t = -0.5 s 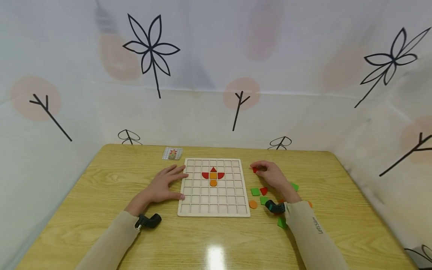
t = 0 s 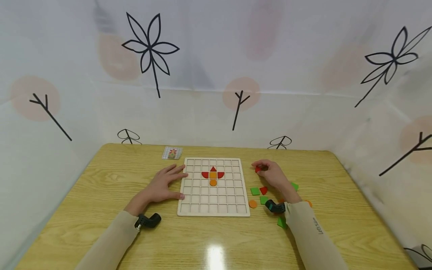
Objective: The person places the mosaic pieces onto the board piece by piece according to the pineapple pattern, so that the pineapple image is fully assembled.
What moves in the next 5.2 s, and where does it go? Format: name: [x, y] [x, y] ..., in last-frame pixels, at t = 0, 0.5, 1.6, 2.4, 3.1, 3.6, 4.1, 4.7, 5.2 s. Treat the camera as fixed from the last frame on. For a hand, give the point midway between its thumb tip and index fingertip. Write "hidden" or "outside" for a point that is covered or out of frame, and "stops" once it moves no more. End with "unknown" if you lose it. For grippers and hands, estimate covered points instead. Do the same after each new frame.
red quarter-circle mosaic piece: [257, 170] [258, 168] [223, 180] [222, 182] stops
right hand: [265, 169] [264, 170] [232, 179] [230, 181] [230, 182] [238, 173] [266, 177] [272, 188] [271, 189]

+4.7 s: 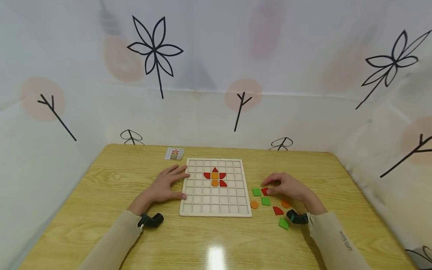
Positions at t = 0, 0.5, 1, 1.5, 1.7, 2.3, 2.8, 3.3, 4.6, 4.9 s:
red quarter-circle mosaic piece: [265, 192] [265, 189] [267, 187] [265, 185] [265, 181] [243, 178] [219, 177] [210, 180] [208, 183] [207, 183]
right hand: [274, 189] [272, 190] [274, 188] [274, 186] [274, 183] [252, 179] [229, 178] [219, 180] [216, 182] [216, 183]

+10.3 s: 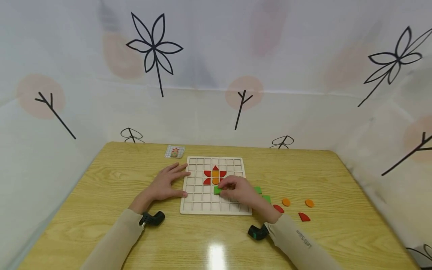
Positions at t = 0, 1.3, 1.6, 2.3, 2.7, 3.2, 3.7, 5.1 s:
orange round mosaic piece: [286, 202] [286, 202] [286, 202] [286, 202] [286, 202] [285, 201] [283, 197] [243, 184]

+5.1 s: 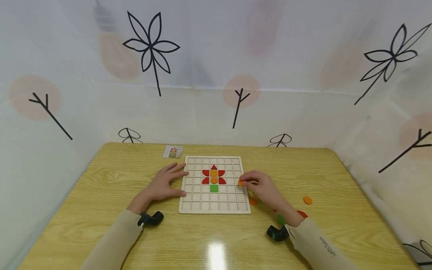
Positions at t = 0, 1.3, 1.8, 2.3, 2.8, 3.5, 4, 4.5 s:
orange round mosaic piece: [241, 183] [222, 189] stops
orange round mosaic piece: [253, 201] [253, 201] [253, 201] [253, 201] [254, 201] [255, 201] [255, 193] [237, 188]
right hand: [249, 183] [231, 190] [242, 184] [259, 194] [261, 203] [262, 204] [263, 194] [245, 189]

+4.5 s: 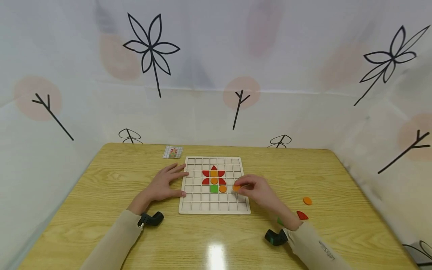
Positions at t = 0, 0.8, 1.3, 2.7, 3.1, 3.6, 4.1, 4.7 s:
orange round mosaic piece: [237, 188] [206, 189] stops
orange round mosaic piece: [307, 201] [307, 201] [307, 201] [307, 201] [307, 201] [307, 201] [307, 200] [306, 191]
right hand: [245, 190] [214, 191] [213, 192] unknown

